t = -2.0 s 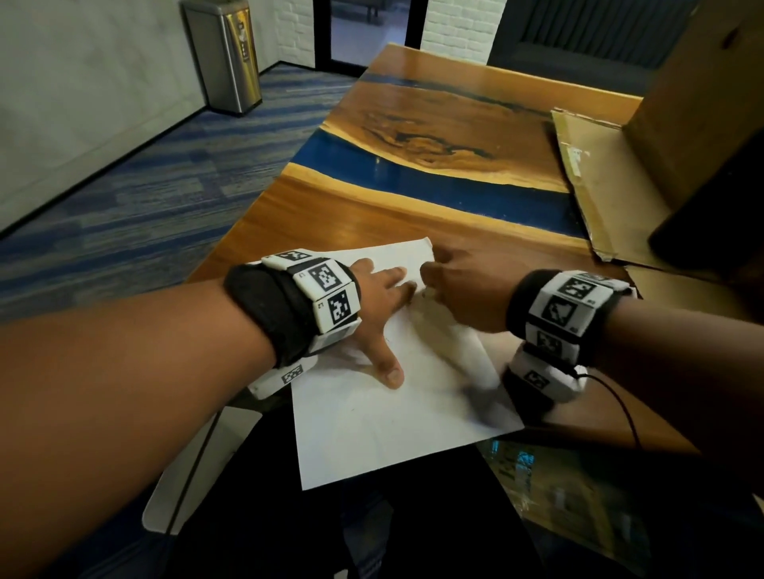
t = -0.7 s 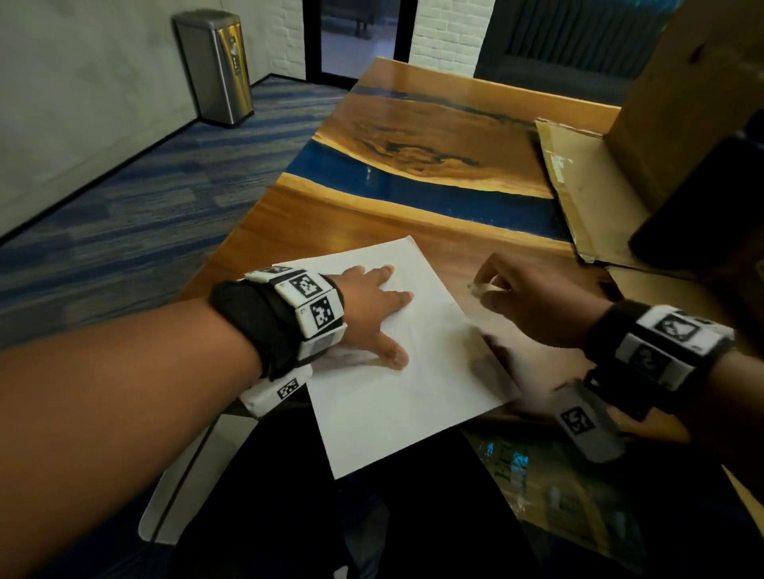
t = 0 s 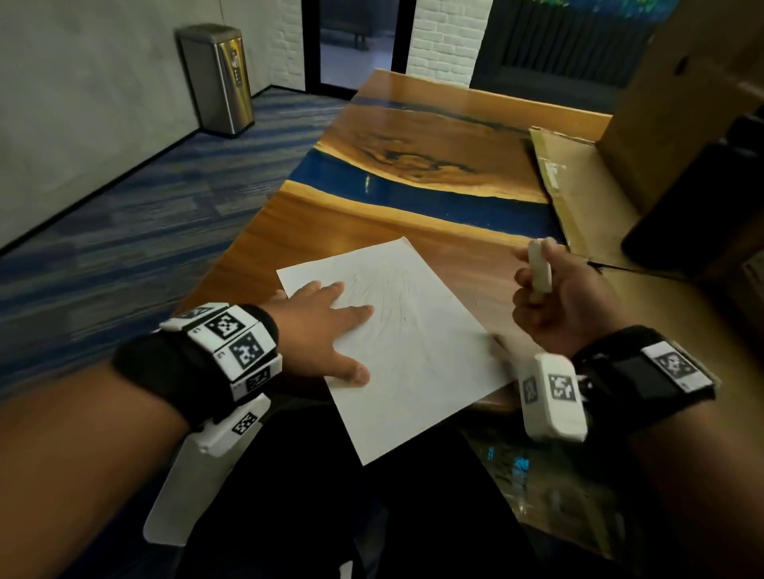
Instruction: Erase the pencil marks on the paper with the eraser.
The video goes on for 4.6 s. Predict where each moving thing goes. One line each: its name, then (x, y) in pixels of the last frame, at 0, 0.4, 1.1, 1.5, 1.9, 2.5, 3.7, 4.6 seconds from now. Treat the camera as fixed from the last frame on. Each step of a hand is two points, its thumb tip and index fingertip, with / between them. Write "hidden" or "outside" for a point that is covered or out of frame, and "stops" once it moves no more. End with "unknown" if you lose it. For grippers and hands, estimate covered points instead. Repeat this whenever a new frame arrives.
small white eraser: (540, 266) (423, 303) (403, 336) (415, 323) (413, 317) (403, 322) (427, 322) (405, 310)
left hand: (371, 376)/(370, 305) (388, 384)/(386, 300) (389, 386)/(390, 307) (394, 385)/(397, 300) (395, 386)/(398, 301) (390, 388)/(391, 301) (388, 385)/(390, 306) (380, 376)/(389, 299)
right hand: (541, 245)/(516, 254) (421, 305)/(423, 305) (402, 336)/(398, 334) (417, 321)/(411, 319) (412, 318)/(408, 315) (402, 325)/(398, 318) (424, 323)/(426, 321) (405, 313)/(403, 309)

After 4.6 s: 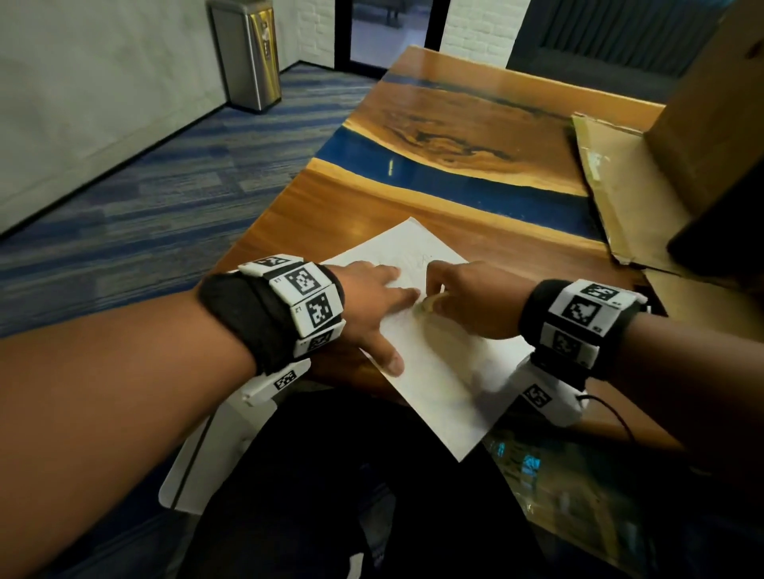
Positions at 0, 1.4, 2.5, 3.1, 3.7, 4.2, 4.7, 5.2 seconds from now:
white sheet of paper: (427, 326) (420, 310) (416, 327) (422, 343) stops
small white eraser: (431, 302) (426, 315) (432, 302) (420, 319) (418, 316) (417, 330) (438, 300) (447, 285)
left hand: (401, 369)/(413, 289) (398, 357)/(403, 274) (399, 371)/(399, 301) (388, 379)/(410, 290) (381, 383)/(404, 290) (381, 380)/(406, 288) (385, 377)/(418, 286) (387, 375)/(409, 283)
right hand: (431, 305)/(429, 300) (426, 316)/(417, 308) (433, 300)/(430, 298) (423, 316)/(414, 311) (421, 312)/(412, 308) (421, 328)/(410, 325) (438, 301)/(432, 299) (444, 284)/(448, 289)

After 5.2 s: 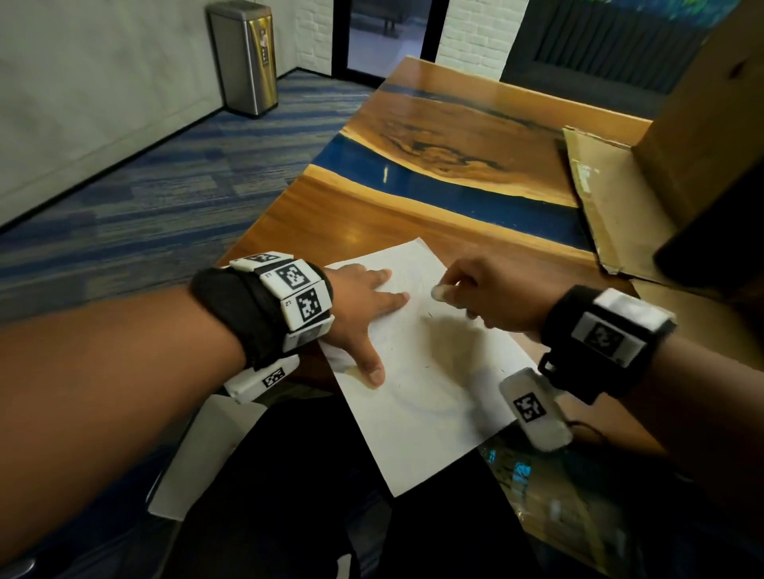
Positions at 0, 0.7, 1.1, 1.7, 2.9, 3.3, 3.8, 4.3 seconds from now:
small white eraser: (441, 291) (426, 314) (399, 326) (399, 310) (415, 315) (401, 334) (426, 305) (466, 318)
left hand: (381, 380)/(404, 289) (387, 375)/(384, 295) (389, 383)/(386, 298) (389, 382)/(387, 299) (388, 382)/(386, 294) (387, 382)/(394, 298) (386, 383)/(392, 298) (377, 362)/(368, 289)
right hand: (438, 290)/(442, 296) (420, 313)/(426, 314) (398, 323)/(392, 316) (398, 308)/(391, 301) (413, 317)/(410, 311) (407, 334)/(397, 328) (428, 306)/(422, 302) (464, 313)/(464, 317)

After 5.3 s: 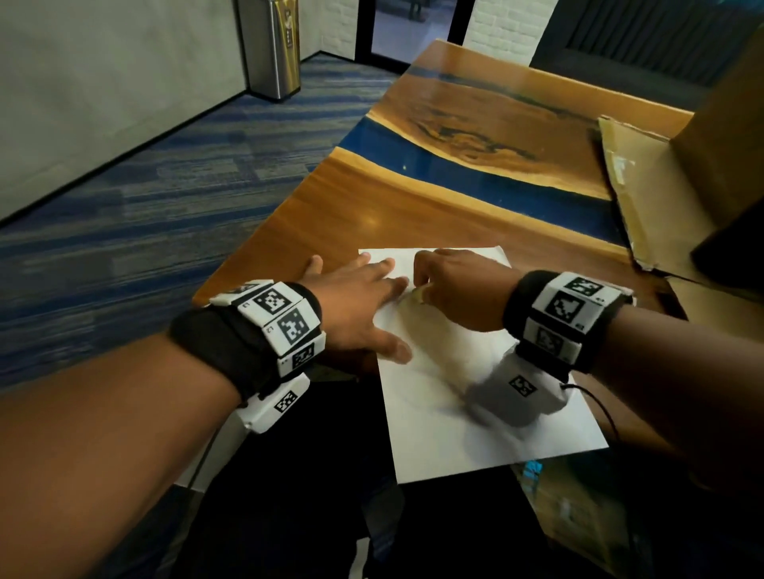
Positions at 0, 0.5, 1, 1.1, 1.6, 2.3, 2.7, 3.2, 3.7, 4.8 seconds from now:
white sheet of paper: (463, 347) (461, 347) (461, 347) (461, 345) (457, 349) (457, 337) (456, 337) (458, 338) (483, 376) (486, 378)
small white eraser: (420, 293) (413, 318) (412, 338) (426, 311) (411, 350) (422, 326) (419, 347) (462, 287) (467, 289) (439, 289)
left hand: (414, 356)/(408, 282) (414, 356)/(408, 280) (412, 357)/(407, 279) (412, 357)/(406, 279) (402, 371)/(405, 279) (403, 353)/(408, 265) (400, 354)/(407, 266) (402, 349)/(407, 267) (411, 327)/(383, 299) (393, 345)/(425, 272)
right hand: (418, 295)/(411, 286) (411, 316)/(410, 312) (414, 338)/(408, 331) (423, 313)/(420, 308) (411, 349)/(405, 346) (425, 323)/(419, 321) (424, 348)/(415, 343) (463, 285)/(468, 289) (467, 287)/(466, 287) (443, 292)/(431, 289)

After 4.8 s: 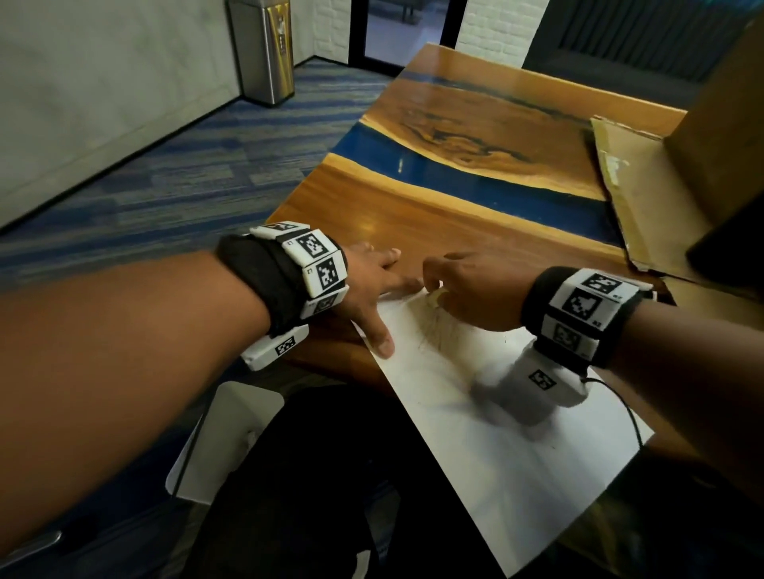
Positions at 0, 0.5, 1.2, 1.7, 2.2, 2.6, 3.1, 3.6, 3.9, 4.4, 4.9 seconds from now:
small white eraser: (434, 296) (414, 336) (433, 298) (410, 344) (428, 300) (419, 318) (421, 310) (405, 329) (419, 330) (436, 305) (428, 315)
left hand: (389, 353)/(420, 278) (389, 355)/(421, 279) (388, 352)/(419, 279) (388, 353)/(421, 278) (386, 349)/(415, 279) (411, 375)/(416, 294) (412, 372)/(414, 289) (412, 372)/(419, 291) (414, 373)/(415, 284) stops
right hand: (438, 299)/(426, 295) (420, 332)/(407, 331) (433, 301)/(431, 295) (416, 343)/(413, 335) (433, 296)/(426, 292) (420, 318)/(408, 307) (420, 311)/(409, 304) (407, 326)/(398, 316) (419, 331)/(414, 317) (435, 310)/(431, 298) (430, 317)/(422, 308)

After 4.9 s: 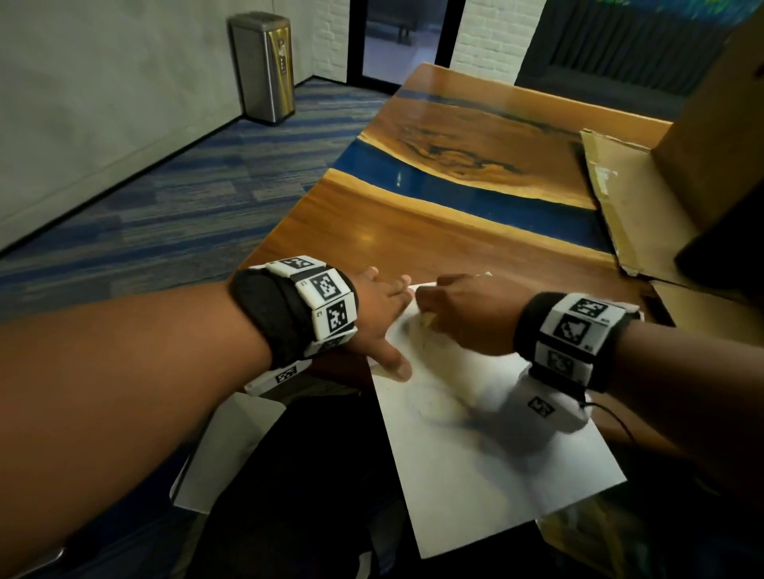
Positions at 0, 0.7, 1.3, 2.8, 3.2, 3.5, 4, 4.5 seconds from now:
small white eraser: (426, 319) (449, 302) (432, 326) (429, 338) (437, 324) (440, 324) (430, 350) (424, 343)
left hand: (409, 374)/(411, 290) (408, 375)/(407, 292) (416, 379)/(423, 297) (420, 382)/(423, 297) (420, 383)/(425, 298) (414, 381)/(428, 297) (413, 378)/(434, 302) (408, 380)/(430, 305)
right hand: (428, 321)/(420, 312) (448, 305)/(450, 301) (441, 314)/(437, 316) (433, 334)/(429, 333) (440, 321)/(434, 319) (443, 322)/(436, 320) (433, 346)/(423, 344) (432, 338)/(422, 336)

